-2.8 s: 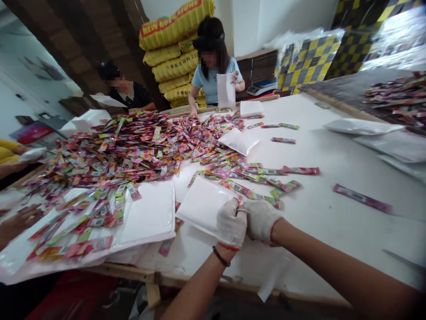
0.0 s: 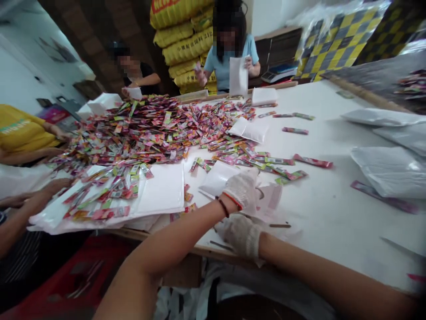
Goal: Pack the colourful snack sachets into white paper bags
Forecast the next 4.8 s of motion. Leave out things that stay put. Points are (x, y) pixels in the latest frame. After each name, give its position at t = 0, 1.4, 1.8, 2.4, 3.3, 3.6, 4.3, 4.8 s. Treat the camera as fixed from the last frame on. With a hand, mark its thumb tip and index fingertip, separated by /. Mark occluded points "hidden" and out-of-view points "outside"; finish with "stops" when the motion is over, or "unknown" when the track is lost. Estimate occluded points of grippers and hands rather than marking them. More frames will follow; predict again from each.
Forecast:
white paper bag: (236, 188) (238, 188) (248, 208) (237, 190) (238, 184) (238, 180) (261, 180) hidden
left hand: (259, 188)/(257, 185) (246, 184)/(239, 184) (250, 191)/(251, 183) (246, 192)/(249, 180) (238, 225)/(232, 216) (224, 199)/(225, 204) (228, 177)/(231, 184) (230, 158)/(230, 151)

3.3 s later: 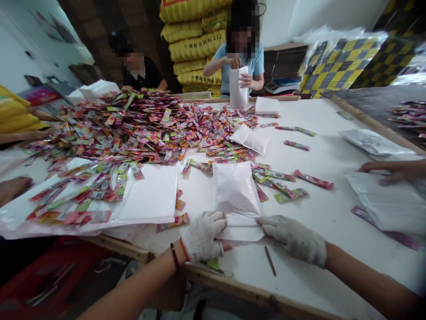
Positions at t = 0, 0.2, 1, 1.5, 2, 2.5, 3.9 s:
white paper bag: (236, 197) (237, 193) (263, 197) hidden hidden hidden hidden
bunch of colourful snack sachets: hidden hidden hidden (244, 166) (233, 191) (243, 178) (256, 183)
left hand: (232, 244)/(227, 233) (219, 213)/(220, 218) (227, 189)/(229, 196) (230, 166)/(229, 159) (220, 183)/(220, 179) (225, 178)/(224, 172) (239, 200)/(244, 187)
right hand: (269, 235)/(260, 236) (265, 214)/(263, 218) (284, 188)/(281, 198) (252, 172)/(254, 161) (246, 190)/(246, 182) (253, 175)/(251, 172) (269, 187)/(264, 180)

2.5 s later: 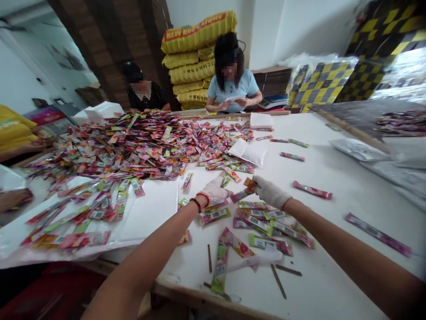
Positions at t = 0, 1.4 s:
bunch of colourful snack sachets: (243, 191) (256, 196)
left hand: (226, 191)/(224, 186) (240, 214)/(244, 200)
right hand: (253, 187)/(250, 184) (269, 199)/(264, 192)

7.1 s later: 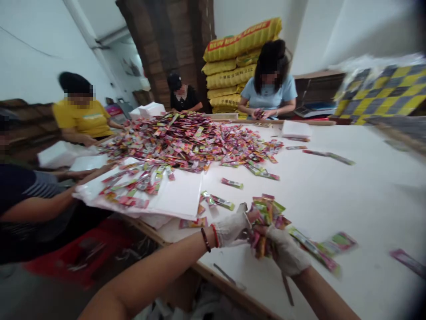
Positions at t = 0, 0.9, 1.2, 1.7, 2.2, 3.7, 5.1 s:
bunch of colourful snack sachets: (266, 222) (268, 235) (268, 239) (269, 229) (263, 233) (264, 155) hidden
white paper bag: hidden (243, 207) (238, 204) (232, 203) (238, 196) (254, 182) (252, 228)
left hand: (257, 210)/(257, 208) (267, 230)/(267, 235) (257, 230)/(256, 230) (259, 218)/(260, 225) (260, 216)/(260, 216) (248, 164)/(240, 171) (279, 257)/(279, 258)

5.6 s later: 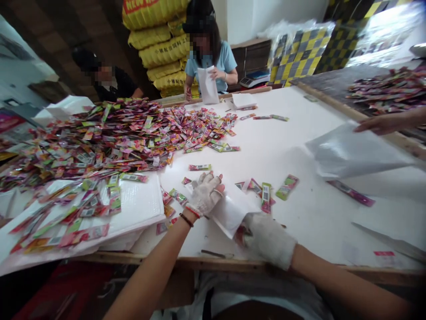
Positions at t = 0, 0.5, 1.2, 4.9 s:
white paper bag: (230, 206) (219, 212) (219, 203) hidden
left hand: (222, 189)/(222, 180) (228, 208)/(231, 193) (228, 215)/(235, 201) (215, 144)/(213, 142)

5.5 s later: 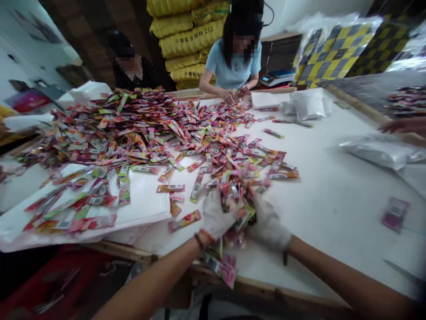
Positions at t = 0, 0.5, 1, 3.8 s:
heap of colourful snack sachets: (238, 200) (245, 187) (241, 192) (241, 192)
left hand: (237, 209)/(224, 191) (221, 196)/(214, 165) (217, 199)/(216, 195) (183, 211)/(182, 208)
right hand: (250, 229)/(253, 193) (269, 190)/(264, 159) (267, 199)/(263, 193) (285, 177)/(290, 170)

